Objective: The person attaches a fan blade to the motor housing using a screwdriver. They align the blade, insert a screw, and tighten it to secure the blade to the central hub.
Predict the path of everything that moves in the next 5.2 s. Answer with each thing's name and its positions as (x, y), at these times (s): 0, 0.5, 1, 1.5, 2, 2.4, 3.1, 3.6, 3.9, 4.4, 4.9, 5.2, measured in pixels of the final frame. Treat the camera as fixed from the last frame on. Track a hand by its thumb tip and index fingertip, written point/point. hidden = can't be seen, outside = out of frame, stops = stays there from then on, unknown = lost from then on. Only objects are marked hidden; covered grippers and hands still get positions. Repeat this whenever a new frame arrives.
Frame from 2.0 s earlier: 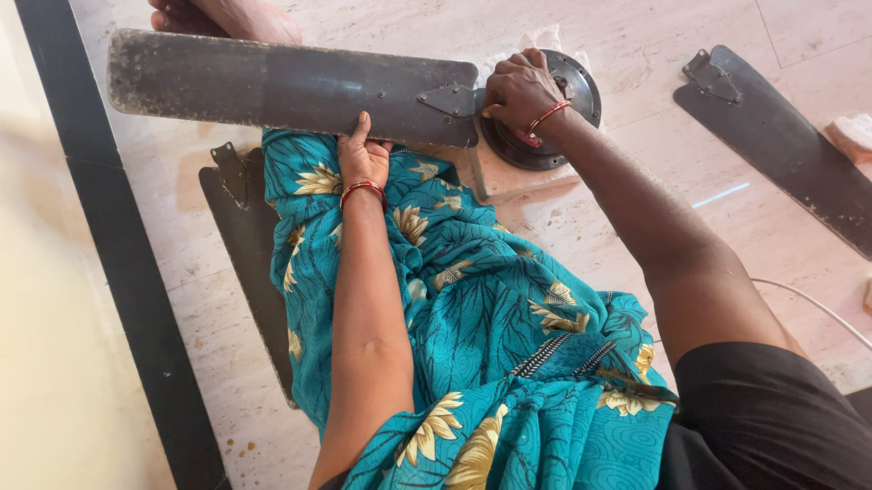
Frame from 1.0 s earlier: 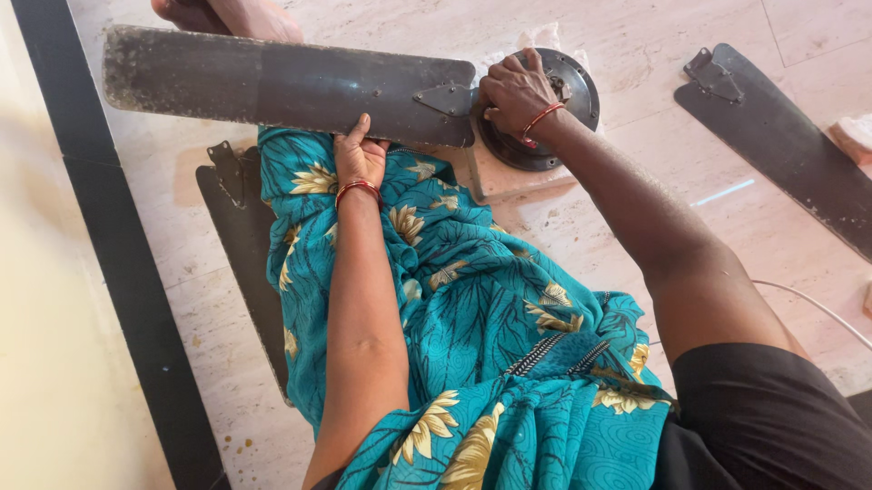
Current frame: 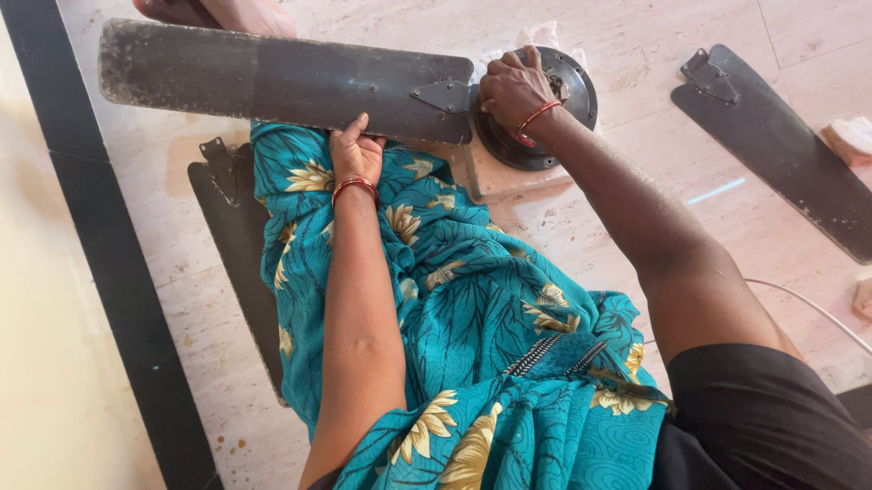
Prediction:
dark fan blade: (287, 82) (285, 89) (305, 99) (339, 94) (344, 91) (347, 92) (349, 90) (350, 90) (350, 90) (352, 87) stops
right hand: (483, 107)/(488, 102) (478, 108)/(486, 99) (485, 108)/(485, 102) (479, 91)/(480, 81) (479, 99)/(485, 89) (488, 95)/(489, 88) (490, 96)/(487, 89) (491, 91)/(491, 84) (491, 90)/(488, 85) (490, 91)/(489, 85) (485, 88)/(485, 84) (485, 87)/(484, 84)

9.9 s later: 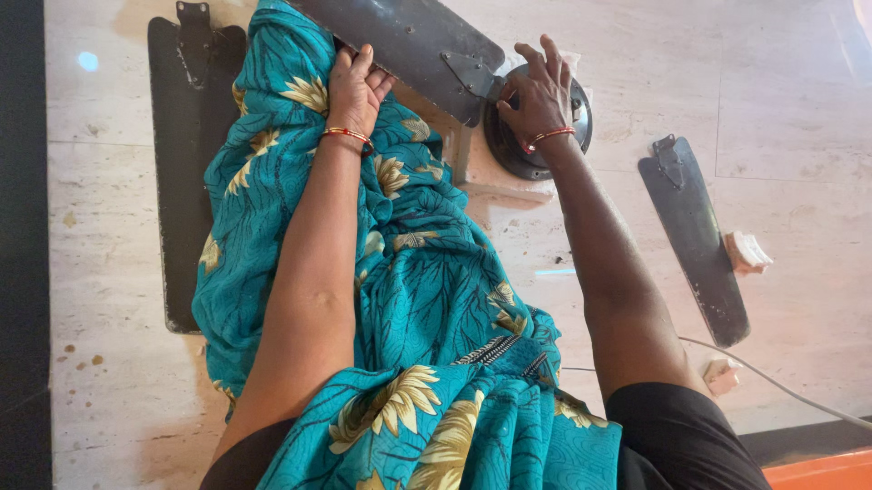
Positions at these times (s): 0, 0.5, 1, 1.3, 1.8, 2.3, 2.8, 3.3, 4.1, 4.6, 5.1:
left hand: (366, 48)/(367, 39) (376, 100)/(368, 83) (379, 107)/(376, 88) (379, 106)/(376, 88) (380, 104)/(377, 86) (381, 104)/(381, 87) (381, 102)/(381, 86) (382, 101)/(384, 87) (443, 104)/(437, 103) (440, 104)/(440, 103) (444, 111)/(438, 103)

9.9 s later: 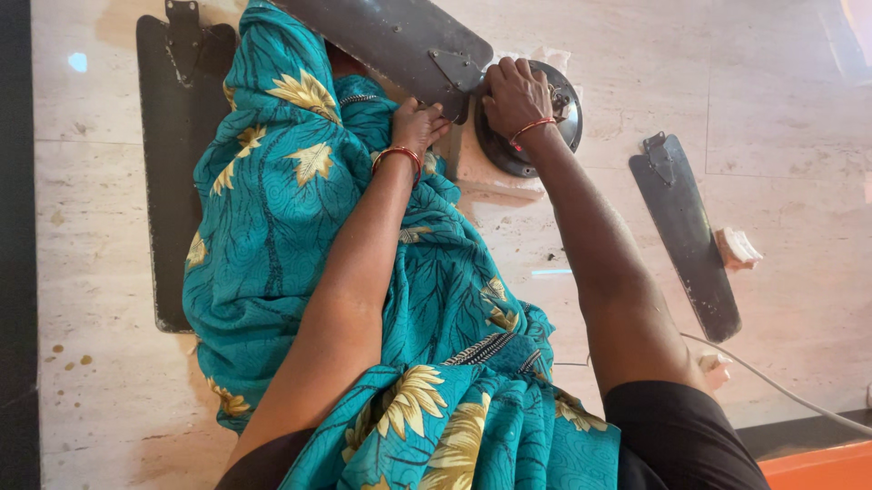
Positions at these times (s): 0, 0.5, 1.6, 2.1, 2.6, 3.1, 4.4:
dark fan blade: (375, 33) (374, 33) (374, 36) (366, 33) (355, 27) outside outside
left hand: (438, 106)/(432, 101) (439, 105)/(434, 101) (436, 107)/(435, 103) (435, 107)/(435, 103) (434, 109)/(432, 106) (437, 107)/(407, 96) (455, 195)/(464, 185)
right hand: (484, 101)/(492, 86) (486, 102)/(490, 88) (484, 102)/(488, 91) (482, 100)/(487, 88) (483, 100)/(487, 89) (484, 155)/(500, 122) (510, 240)/(511, 238)

